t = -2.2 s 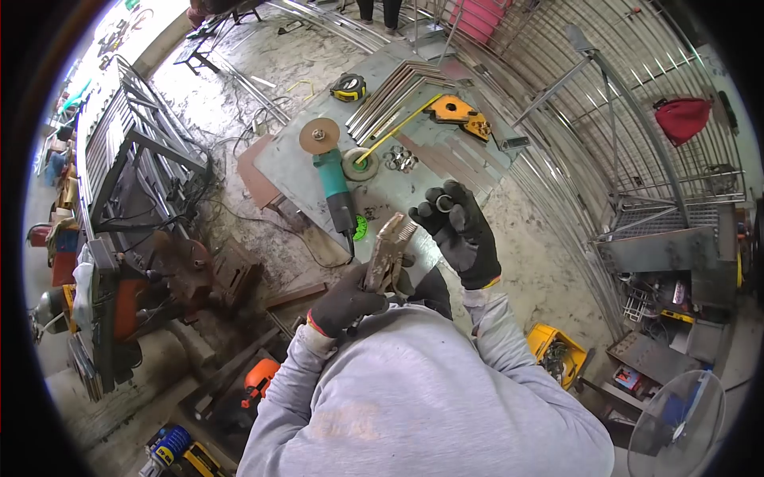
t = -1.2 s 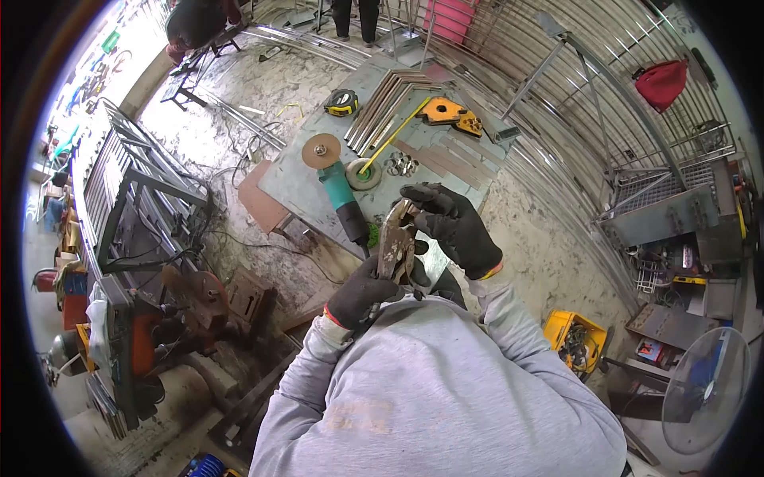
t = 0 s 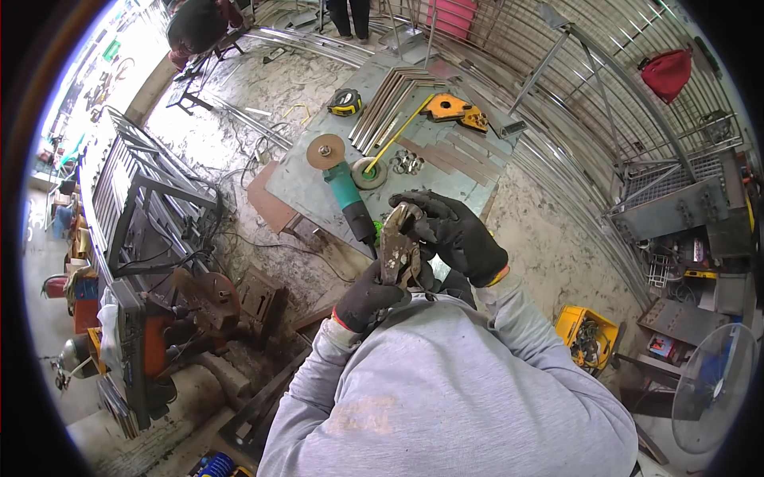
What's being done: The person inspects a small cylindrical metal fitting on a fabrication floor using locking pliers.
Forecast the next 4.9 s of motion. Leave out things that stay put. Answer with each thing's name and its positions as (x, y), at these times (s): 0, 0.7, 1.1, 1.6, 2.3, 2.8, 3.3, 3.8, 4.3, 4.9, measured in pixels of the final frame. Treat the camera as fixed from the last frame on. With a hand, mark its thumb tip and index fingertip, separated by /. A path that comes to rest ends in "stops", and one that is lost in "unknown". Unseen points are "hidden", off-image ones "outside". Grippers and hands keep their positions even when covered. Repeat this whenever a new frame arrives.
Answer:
rusty locking pliers: (398, 248) (403, 246) (408, 252) (409, 255) (412, 254) (414, 255) (413, 253) (414, 256) (413, 252) (397, 233)
small cylindrical metal fitting: (412, 213) hidden hidden hidden hidden hidden hidden hidden hidden (423, 182)
left hand: (401, 297)/(422, 257) (409, 285)/(408, 294) (415, 294)/(430, 263) (417, 299)/(430, 260) (421, 297)/(436, 270) (419, 292)/(434, 270) (421, 293)/(439, 264) (420, 293)/(441, 263) (413, 295)/(427, 265) (391, 276)/(419, 242)
right hand: (425, 219)/(400, 198) (429, 162)/(386, 194) (409, 174)/(389, 195) (401, 184)/(395, 206) (407, 179)/(399, 202) (415, 159)/(406, 192) (396, 180)/(414, 204) (396, 182)/(411, 203) (406, 175)/(415, 197) (437, 170)/(422, 169)

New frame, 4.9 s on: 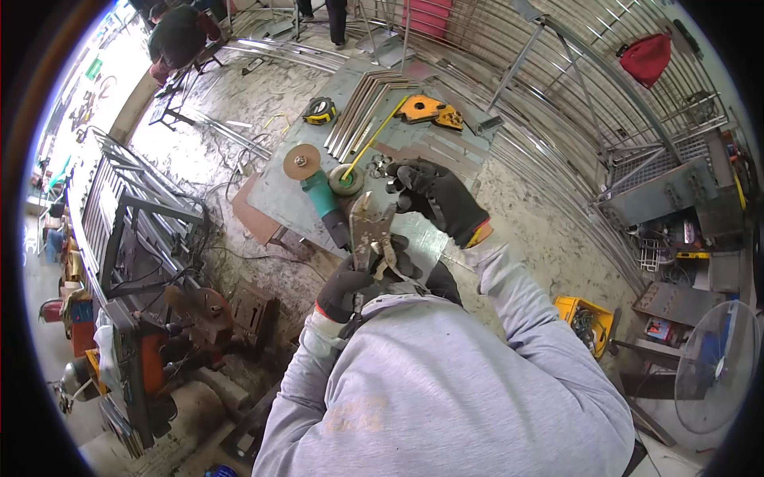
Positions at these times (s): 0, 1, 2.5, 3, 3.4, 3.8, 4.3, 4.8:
rusty locking pliers: (371, 238) (358, 240) (372, 238) (365, 241) (362, 243) (350, 239) (359, 242) (365, 246)
small cylindrical metal fitting: (395, 186) (393, 189) (378, 191) (368, 197) (363, 202) (352, 200) (360, 199) (367, 203)
left hand: (367, 282)/(394, 245) (351, 282)/(360, 262) (380, 288)/(386, 257) (371, 288)/(390, 256) (380, 299)/(392, 263) (351, 292)/(390, 244) (366, 295)/(391, 254) (372, 304)/(388, 254)
right hand: (407, 172)/(393, 173) (411, 190)/(402, 177) (396, 187)/(391, 180) (386, 188)/(373, 173) (383, 192)/(371, 184) (388, 176)/(359, 172) (375, 196)/(366, 180) (378, 198)/(372, 181)

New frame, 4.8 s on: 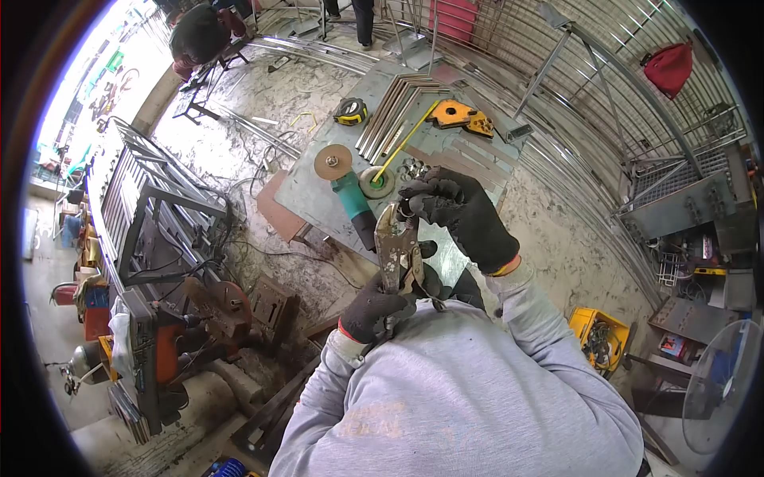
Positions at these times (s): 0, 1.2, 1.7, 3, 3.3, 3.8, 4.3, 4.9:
rusty locking pliers: (398, 250) (410, 257) (413, 259) (414, 252) (418, 258) (417, 266) (418, 270) (405, 243)
small cylindrical metal fitting: (405, 209) (411, 205) (418, 206) (419, 202) (420, 207) (418, 212) (419, 214) (417, 198)
left hand: (403, 308)/(419, 259) (416, 304)/(438, 270) (399, 299)/(414, 279) (421, 306)/(448, 279) (429, 308)/(448, 284) (431, 318)/(453, 291) (430, 320)/(455, 293) (414, 307)/(431, 265)
right hand: (417, 204)/(411, 186) (419, 155)/(373, 186) (416, 166)/(391, 177) (406, 176)/(390, 203) (405, 177)/(394, 206) (402, 181)/(388, 206) (400, 183)/(395, 210) (421, 207)/(407, 195)

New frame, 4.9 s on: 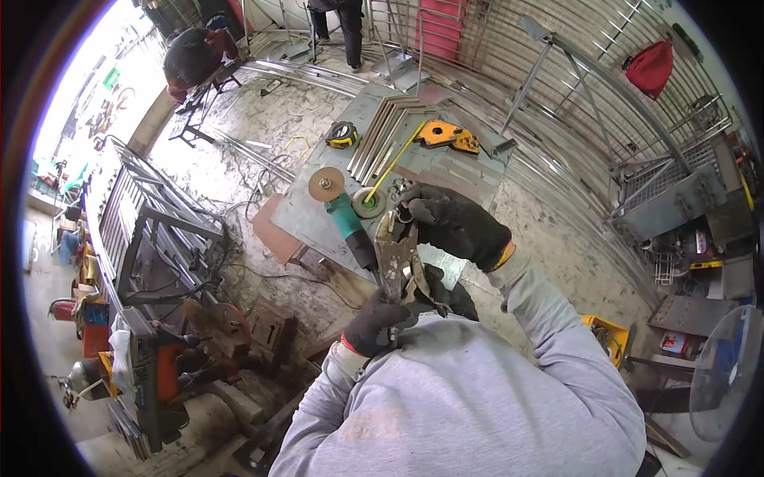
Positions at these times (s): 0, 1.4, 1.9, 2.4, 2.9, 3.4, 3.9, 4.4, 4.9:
small cylindrical metal fitting: (405, 215) (404, 224) (391, 222) (393, 217) (394, 217) (399, 219) stops
left hand: (407, 317)/(422, 277) (409, 318)/(423, 273) (396, 318)/(426, 283) (391, 312)/(428, 280) (391, 315)/(425, 279) (398, 318)/(423, 283) stops
right hand: (409, 223)/(396, 212) (411, 224)/(398, 211) (395, 222)/(395, 207) (398, 209)/(386, 191) (399, 211)/(386, 195) (403, 216)/(388, 197) (402, 214)/(389, 198) (401, 215)/(390, 205) (422, 161)/(376, 187)

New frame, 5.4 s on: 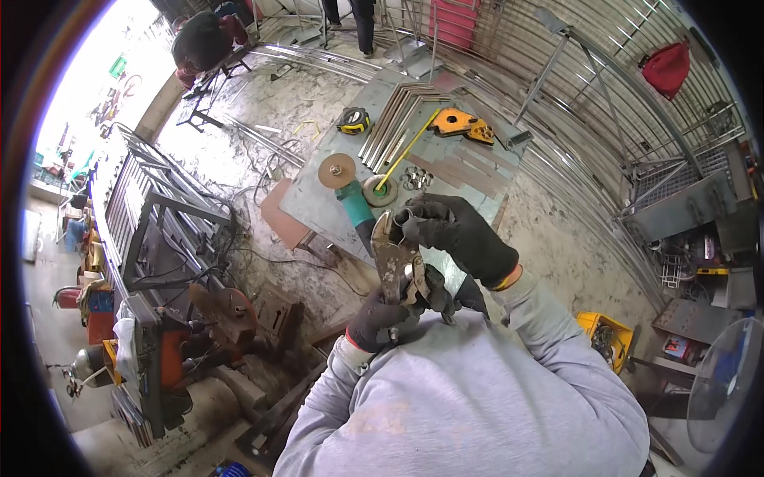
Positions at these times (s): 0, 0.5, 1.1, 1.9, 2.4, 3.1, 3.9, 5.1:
rusty locking pliers: (396, 260) (401, 259) (407, 260) (415, 275) (419, 276) (397, 256) (403, 257) (413, 258)
small cylindrical metal fitting: (402, 218) (408, 221) (411, 217) (419, 226) (422, 224) (401, 216) (412, 216) (421, 218)
left hand: (407, 314)/(434, 277) (410, 311)/(434, 277) (411, 316)/(441, 283) (424, 327)/(450, 293) (423, 325)/(450, 292) (407, 316)/(438, 282) (407, 317)/(434, 274) (422, 317)/(448, 283)
right hand: (410, 228)/(398, 224) (412, 226)/(404, 218) (424, 168)/(377, 190) (420, 173)/(397, 211) (417, 170)/(397, 209) (430, 189)/(395, 196) (423, 215)/(403, 192) (438, 153)/(385, 183)

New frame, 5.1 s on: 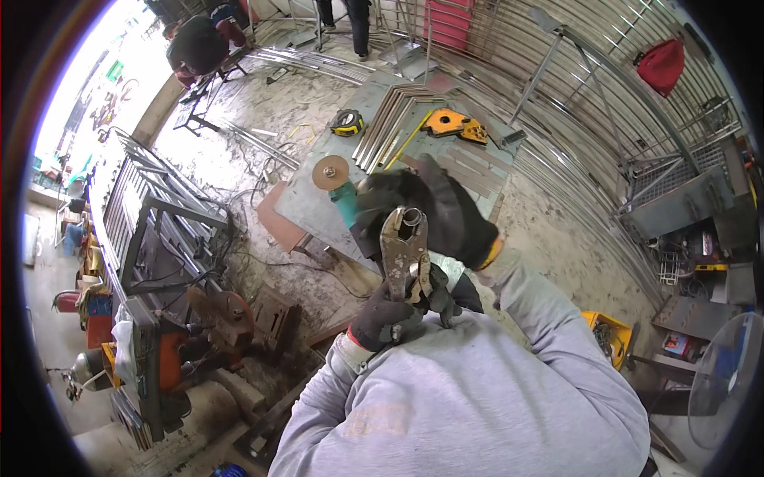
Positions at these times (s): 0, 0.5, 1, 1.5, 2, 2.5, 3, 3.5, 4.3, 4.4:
small cylindrical metal fitting: (412, 217) (411, 220) (414, 220) (403, 213) (405, 207) (398, 210) (397, 210) (396, 211) (398, 217) (399, 217)
left hand: (414, 315)/(440, 281) (416, 317)/(440, 281) (420, 314)/(440, 284) (403, 307)/(433, 275) (411, 301)/(430, 273) (406, 303)/(427, 271) (409, 307)/(429, 273) stops
right hand: (427, 151)/(375, 182) (409, 166)/(387, 200) (405, 181)/(386, 193) (412, 199)/(395, 197) (415, 197)/(410, 186) (409, 201)/(403, 188) (409, 201)/(402, 189) (423, 199)/(405, 194) (405, 213)/(396, 200) (406, 212)/(396, 200)

